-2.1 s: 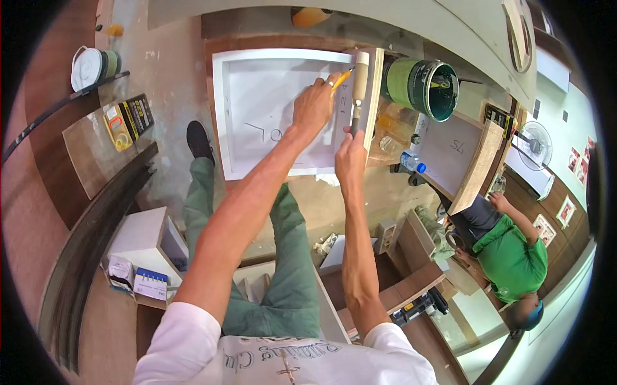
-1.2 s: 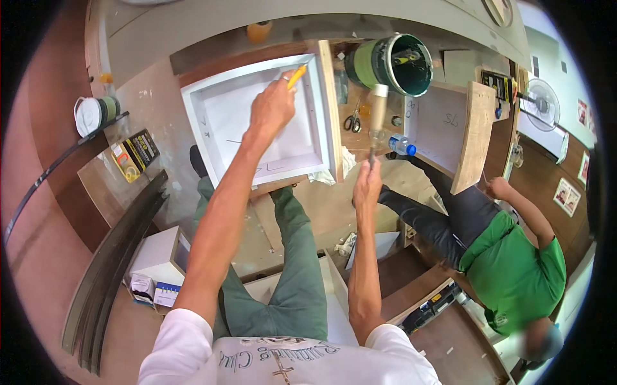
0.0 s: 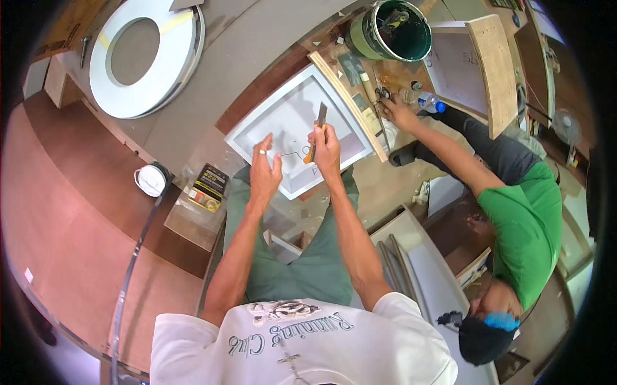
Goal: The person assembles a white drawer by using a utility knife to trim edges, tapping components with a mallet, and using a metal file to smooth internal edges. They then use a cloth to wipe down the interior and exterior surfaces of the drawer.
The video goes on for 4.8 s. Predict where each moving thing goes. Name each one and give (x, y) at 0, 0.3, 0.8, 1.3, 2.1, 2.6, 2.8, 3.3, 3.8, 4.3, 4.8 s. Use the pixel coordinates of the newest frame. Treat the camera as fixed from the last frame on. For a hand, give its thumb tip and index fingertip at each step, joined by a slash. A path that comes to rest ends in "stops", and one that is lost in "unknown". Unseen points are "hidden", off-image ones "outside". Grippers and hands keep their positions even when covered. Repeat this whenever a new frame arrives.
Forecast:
yellow utility knife: (316, 135) (306, 122) (302, 108) (307, 110) (303, 126) (310, 113) (310, 111) (309, 109) (309, 107) stops
left hand: (283, 157)/(275, 135) (258, 125)/(257, 106) (280, 96)/(280, 79) (302, 70)/(299, 61) (298, 88)/(297, 90) (287, 66)/(284, 59) (288, 75)/(290, 65) (289, 74)/(293, 67) (289, 72)/(293, 66) (289, 71)/(293, 66) (303, 70)/(298, 63)
right hand: (317, 128)/(313, 128) (309, 111)/(304, 113) (306, 93)/(299, 97) (305, 97)/(301, 100) (301, 118)/(297, 118) (310, 99)/(306, 103) (309, 98)/(305, 102) (308, 96)/(302, 98) (308, 94)/(302, 95) (303, 93)/(294, 94) (302, 91)/(296, 93)

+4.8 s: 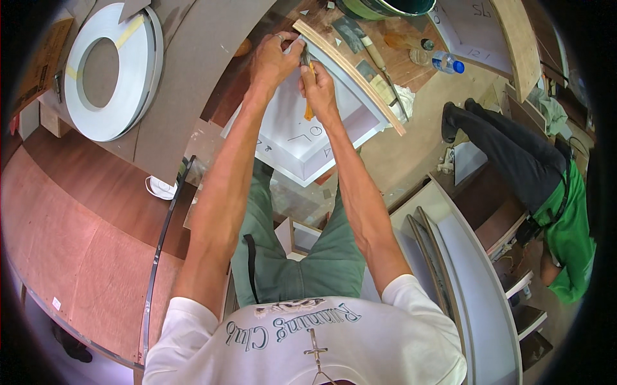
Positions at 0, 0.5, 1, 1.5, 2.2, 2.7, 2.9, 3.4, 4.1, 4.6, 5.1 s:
yellow utility knife: (308, 82) (310, 87) (312, 89) (310, 82) (314, 78) (313, 78) (312, 78) (310, 77) (314, 76) (313, 72) (344, 54)
left hand: (297, 43)/(292, 36) (303, 41)/(292, 37) (289, 42)/(288, 41) (285, 47)/(286, 46) (284, 49)/(286, 48) (284, 49)/(286, 49) (283, 49)/(285, 48) (283, 48)/(287, 47) stops
right hand: (302, 67)/(295, 70) (303, 71)/(298, 75) (311, 86)/(306, 82) (303, 83)/(311, 71) (306, 83)/(314, 69) (304, 81)/(314, 69) (303, 79)/(314, 67) (301, 79)/(312, 69) (303, 78)/(310, 71) (303, 72)/(315, 65) (320, 48)/(333, 42)

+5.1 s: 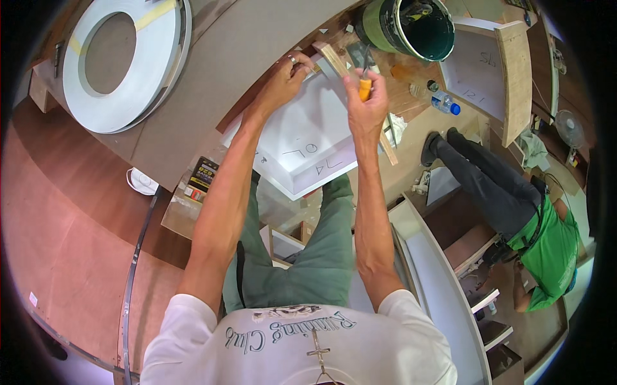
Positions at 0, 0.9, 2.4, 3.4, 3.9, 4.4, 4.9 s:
yellow utility knife: (364, 87) (324, 86) (328, 115) (327, 131) (336, 143) (343, 142) (352, 146)
left hand: (307, 68)/(310, 69) (319, 58)/(315, 63) (318, 65)/(300, 53) (309, 46)/(304, 49) (309, 49)/(303, 52) (317, 69)/(315, 57) (318, 71)/(312, 58)
right hand: (344, 77)/(356, 73) (315, 75)/(316, 76) (318, 103)/(323, 98) (317, 123)/(320, 118) (326, 136)/(329, 130) (330, 138)/(334, 131) (341, 141)/(342, 131)

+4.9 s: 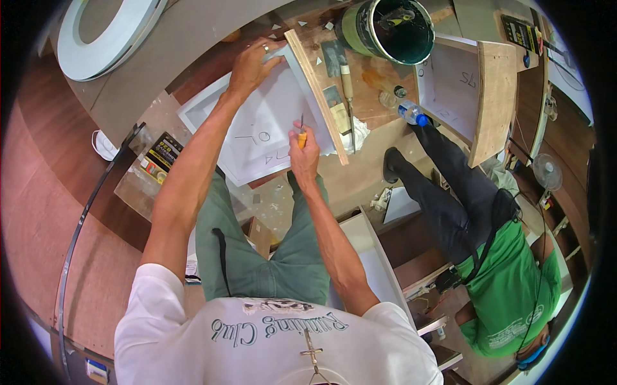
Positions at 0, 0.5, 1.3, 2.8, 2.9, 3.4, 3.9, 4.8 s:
yellow utility knife: (302, 139) (336, 143) (367, 121) (351, 106) stops
flat dark scraper with wooden grip: (336, 107) (336, 107) (336, 107) (358, 98) (353, 96) (293, 83) (296, 82) (295, 78)
left hand: (283, 58)/(280, 46) (294, 76)/(281, 64) (289, 73)/(278, 58) (284, 44)/(281, 41) (291, 50)/(290, 46) (282, 67)/(286, 50) (290, 66)/(284, 49) (289, 63)/(284, 47)
right hand: (292, 132)/(296, 124) (322, 134)/(325, 124) (356, 121)/(366, 114) (353, 100)/(361, 100) (344, 103)/(353, 102) (293, 93)/(302, 93) (295, 94)/(301, 87) (296, 88)/(302, 82)

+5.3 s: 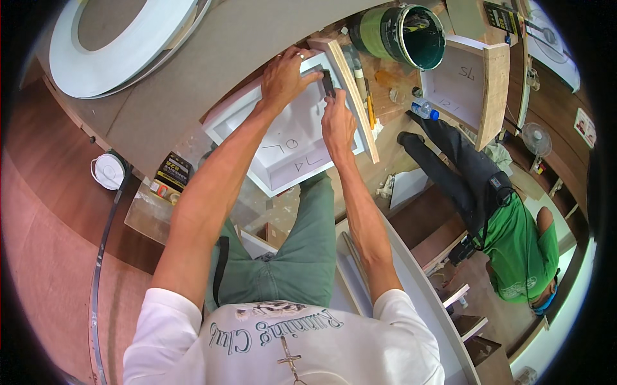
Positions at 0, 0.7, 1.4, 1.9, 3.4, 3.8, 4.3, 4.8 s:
flat dark scraper with wooden grip: (330, 90) (328, 89) (327, 87) (328, 88) (345, 112) (334, 148) (347, 160) (317, 155)
left hand: (320, 75)/(312, 55) (321, 74)/(311, 59) (321, 72)/(310, 60) (320, 74)/(308, 63) (320, 71)/(310, 56) (311, 64)/(308, 52) (295, 56)/(291, 52) (300, 68)/(292, 55)
right hand: (331, 102)/(334, 96) (330, 102)/(334, 95) (329, 99)/(332, 93) (328, 99)/(333, 92) (340, 122)/(344, 114) (333, 157)/(333, 149) (346, 167)/(344, 161) (309, 160)/(321, 146)

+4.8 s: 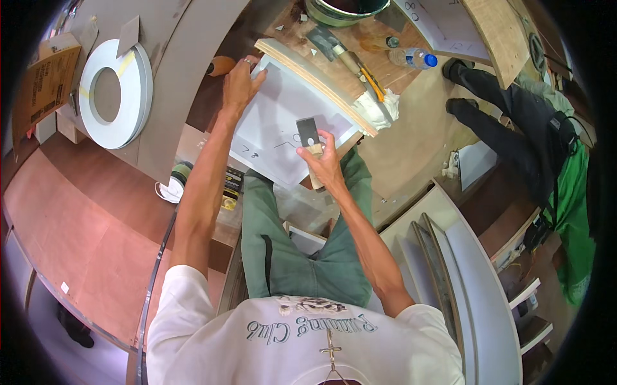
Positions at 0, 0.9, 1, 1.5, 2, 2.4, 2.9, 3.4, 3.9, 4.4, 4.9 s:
flat dark scraper with wooden grip: (310, 142) (274, 101) (269, 99) (258, 97) (256, 85) (257, 86) (256, 84) (258, 83) (264, 78) stops
right hand: (300, 149)/(317, 132) (269, 107)/(271, 99) (265, 106)/(268, 98) (252, 103)/(268, 90) (252, 94)/(267, 81) (252, 94)/(268, 80) (251, 90)/(267, 78) (251, 89)/(268, 77) (254, 86)/(273, 75) stops

